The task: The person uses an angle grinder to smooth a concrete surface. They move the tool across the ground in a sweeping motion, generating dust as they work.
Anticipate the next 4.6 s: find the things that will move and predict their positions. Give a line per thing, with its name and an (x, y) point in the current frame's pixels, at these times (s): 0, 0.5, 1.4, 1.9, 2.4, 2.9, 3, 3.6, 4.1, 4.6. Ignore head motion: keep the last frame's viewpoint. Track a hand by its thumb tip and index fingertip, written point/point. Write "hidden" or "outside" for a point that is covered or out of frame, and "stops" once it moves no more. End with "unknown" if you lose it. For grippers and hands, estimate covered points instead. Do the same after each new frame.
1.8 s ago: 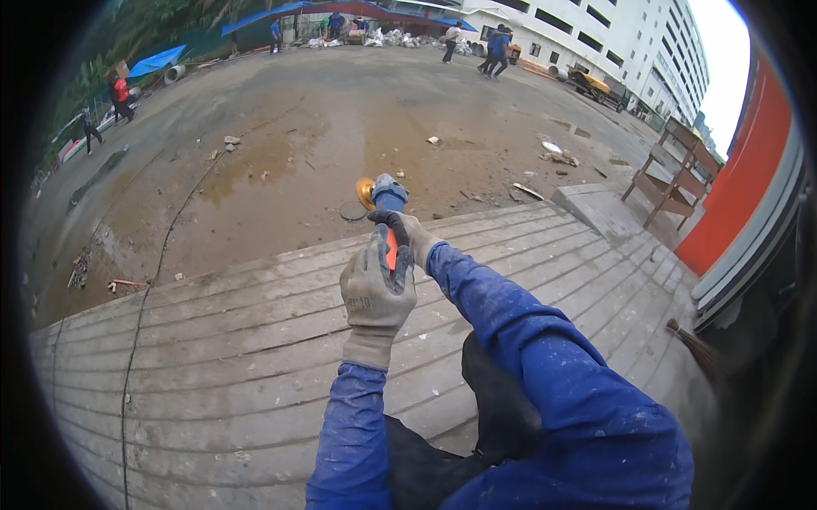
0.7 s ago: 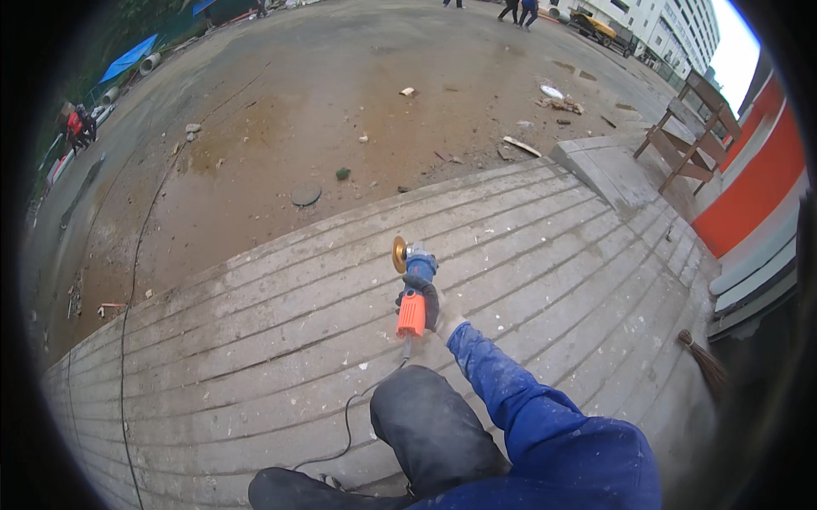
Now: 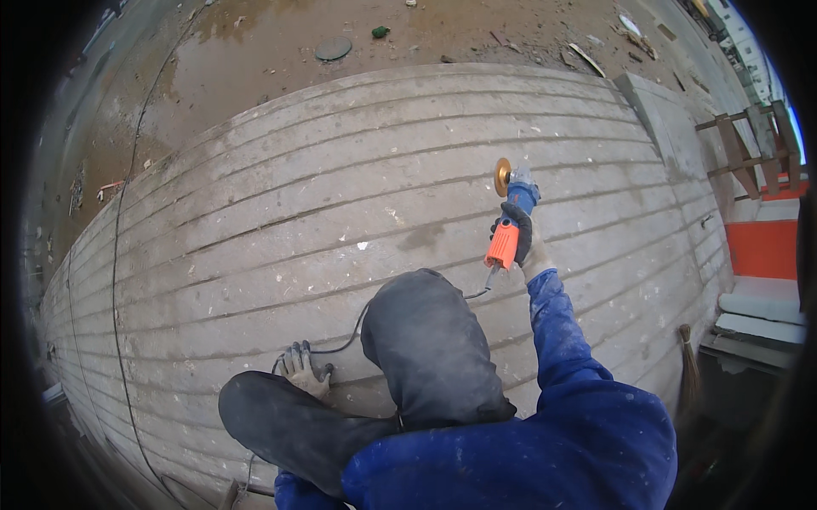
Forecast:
blue and orange angle grinder: (516, 214) (508, 231) (491, 215) (526, 218) (505, 221) (489, 208) (492, 206) (386, 209) (443, 181) (390, 197)
black power cord with plug: (334, 349) (339, 370) (335, 378) (337, 379) (337, 380) (332, 378) (326, 375) (335, 329) (346, 325) (337, 337)
left hand: (329, 370)/(305, 344) (324, 383)/(310, 370) (321, 393)/(307, 377) (315, 388)/(307, 376) (316, 388)/(309, 376) (306, 388)/(301, 376) (296, 392)/(291, 381) (283, 394)/(275, 381) (295, 405)/(285, 394) (292, 407)/(283, 396)
right hand: (513, 211)/(504, 207) (491, 233)/(499, 237) (480, 220)/(490, 225) (509, 221)/(514, 227) (496, 229)/(505, 228) (479, 214)/(489, 216) (482, 210)/(491, 214) (379, 222)/(393, 215) (432, 190)/(445, 192) (380, 208)/(392, 206)

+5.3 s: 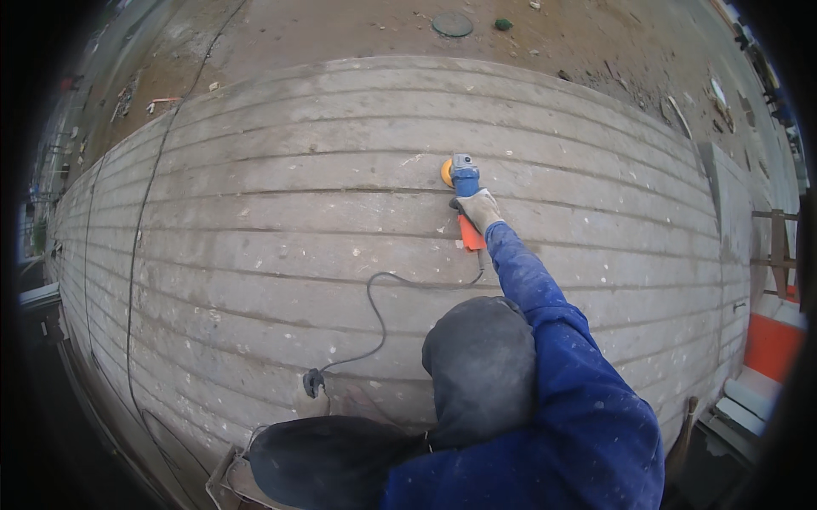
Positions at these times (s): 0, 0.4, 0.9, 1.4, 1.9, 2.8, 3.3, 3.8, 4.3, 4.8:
blue and orange angle grinder: (466, 195) (448, 186) (517, 192) (588, 237) (510, 238) (468, 230) (392, 268) (454, 270) (493, 270) (329, 288)
black power cord with plug: (382, 325) (374, 324) (386, 325) (398, 362) (419, 352) (406, 361) (363, 382) (349, 379) (371, 375) (318, 363)
left hand: (318, 387)/(311, 373) (319, 382)/(312, 368) (320, 388)/(314, 374) (279, 392)/(276, 383) (306, 391)/(309, 387) (295, 433)/(294, 429) (256, 430)/(256, 428) (247, 417)/(246, 415) (258, 420)/(259, 417) (263, 416)/(263, 413)
right hand: (455, 205)/(468, 205) (435, 198)/(448, 195) (502, 196)/(510, 204) (572, 236)/(577, 241) (491, 241)/(501, 245) (451, 235)/(462, 236) (378, 284)/(399, 274) (438, 278)/(455, 277) (476, 273)/(483, 279) (320, 305)/(339, 291)

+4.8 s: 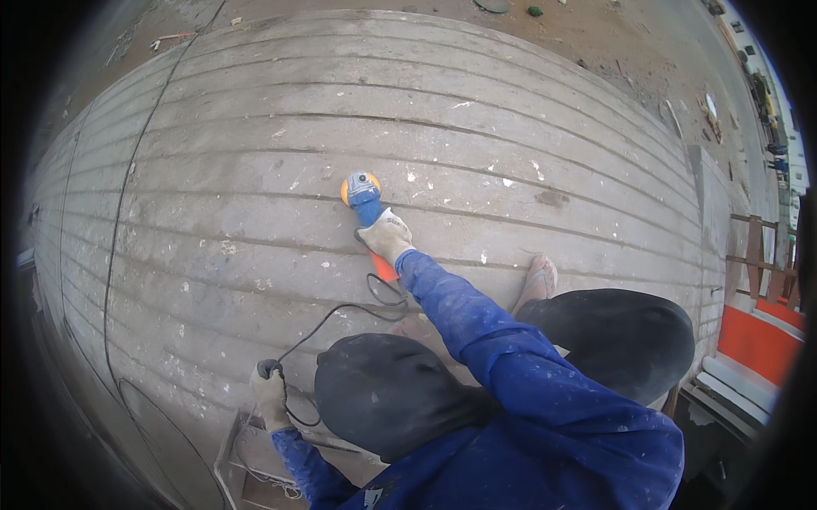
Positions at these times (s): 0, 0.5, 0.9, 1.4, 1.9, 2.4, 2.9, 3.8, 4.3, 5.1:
blue and orange angle grinder: (369, 218) (462, 238) (562, 211) (573, 204) (573, 201) (469, 87) (499, 87) (466, 109) (559, 109) (555, 105)
black power cord with plug: (343, 305) (350, 289) (411, 282) (434, 287) (435, 296) (278, 240) (276, 302) (382, 209) (452, 196) (450, 192)
left hand: (277, 372)/(277, 368) (293, 360)/(294, 356) (312, 326)/(312, 322) (327, 329)/(324, 321) (313, 338)/(306, 326) (216, 353)/(203, 339) (257, 333)/(252, 325) (297, 258)/(298, 258) (328, 243)/(329, 245) (339, 240)/(340, 242)
right hand: (360, 234)/(377, 223) (449, 246)/(463, 243) (547, 207)/(549, 215) (561, 199)/(563, 209) (561, 187)/(559, 194) (456, 77)/(455, 88) (487, 85)/(493, 94) (467, 116)/(477, 117) (544, 106)/(548, 115) (545, 103)/(548, 113)

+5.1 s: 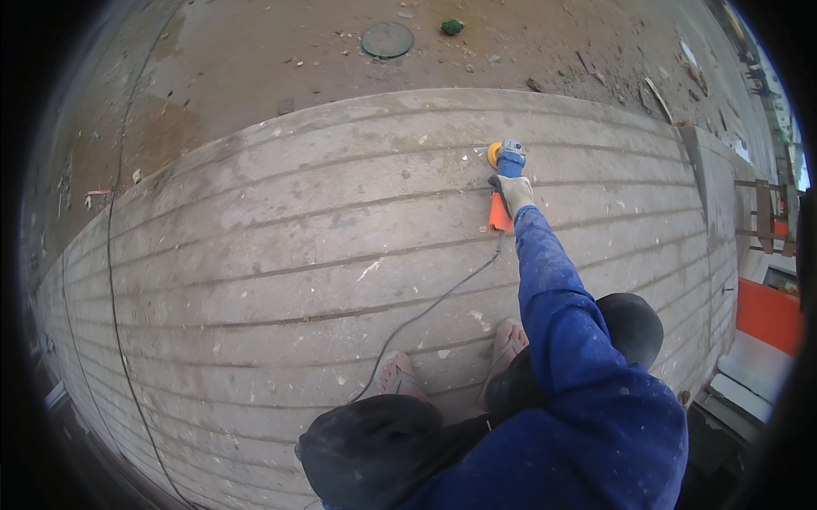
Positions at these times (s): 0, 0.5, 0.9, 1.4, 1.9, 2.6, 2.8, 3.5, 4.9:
blue and orange angle grinder: (507, 177) (534, 186) (408, 240) (533, 222) (444, 256) (519, 254) (507, 255) (444, 244) (324, 337)
black power cord with plug: (402, 326) (416, 328) (360, 335) (394, 326) (350, 324) (375, 315) (382, 314) (348, 351) (336, 409)
left hand: (310, 419)/(312, 419) (312, 424)/(314, 424) (316, 436)/(317, 437) (316, 433)/(317, 434) (308, 429)/(309, 430) (306, 427)/(306, 423) (306, 422)/(306, 416) (324, 447)/(323, 442) (343, 428)/(322, 425)
right hand: (492, 181)/(499, 189) (519, 187)/(523, 196) (405, 255)/(423, 241) (519, 226)/(524, 234) (439, 265)/(456, 261) (497, 256)/(503, 262) (494, 263)/(503, 264) (425, 253)/(435, 253) (337, 358)/(340, 329)

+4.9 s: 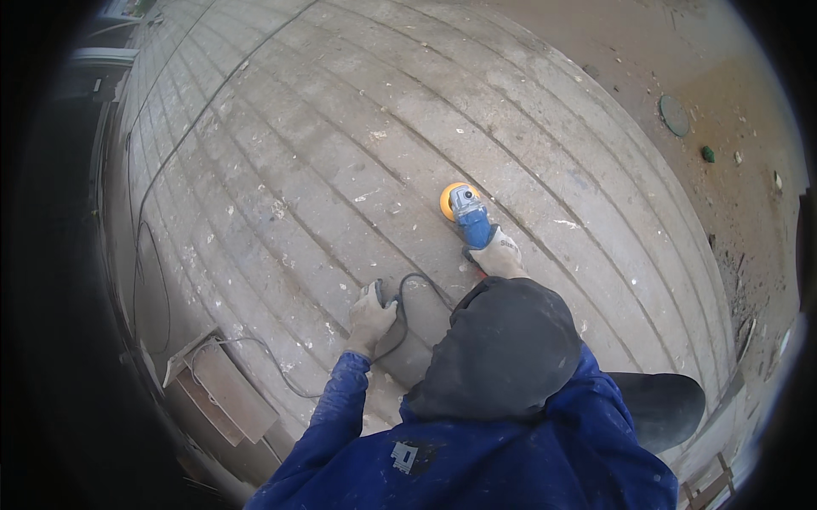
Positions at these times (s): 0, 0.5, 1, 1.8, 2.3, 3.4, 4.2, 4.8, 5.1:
blue and orange angle grinder: (474, 226) (406, 208) (384, 219) (405, 138) (418, 109) (572, 148) (509, 87) (606, 135) (577, 108)
black power cord with plug: (406, 283) (421, 287) (422, 289) (447, 249) (448, 220) (475, 247) (459, 216) (480, 222) (480, 220)
left hand: (394, 303)/(374, 282) (434, 295)/(388, 275) (434, 293)/(392, 281) (426, 230)/(374, 216) (425, 233)/(378, 220) (417, 236)/(365, 219) (411, 249)/(357, 227) (402, 249)/(351, 231) unknown
right hand: (468, 249)/(489, 234) (409, 226)/(425, 205) (393, 237)/(403, 215) (407, 147)/(421, 141) (409, 116)/(420, 120) (558, 147)/(563, 157) (501, 92)/(513, 98) (591, 130)/(595, 140) (568, 109)/(575, 119)

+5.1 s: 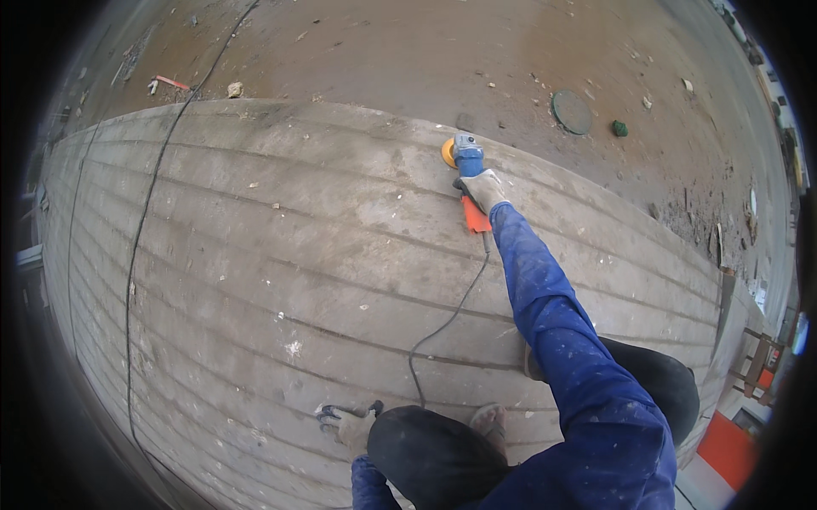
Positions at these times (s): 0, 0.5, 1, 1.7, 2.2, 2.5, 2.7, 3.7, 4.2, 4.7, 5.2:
blue and orange angle grinder: (470, 175) (494, 168) (473, 172) (595, 227) (538, 210) (584, 219) (597, 231) (599, 248) (594, 256) (587, 254) (595, 253)
black power cord with plug: (425, 340) (423, 340) (416, 338) (451, 345) (423, 337) (447, 346) (448, 344) (446, 346) (442, 339) (444, 348) (447, 348)
right hand: (461, 184)/(473, 187) (476, 175)/(484, 183) (462, 181)/(472, 186) (580, 220)/(580, 228) (531, 215)/(539, 220) (572, 218)/(572, 227) (582, 223)/(583, 232) (585, 239)/(584, 247) (580, 252)/(581, 259) stops

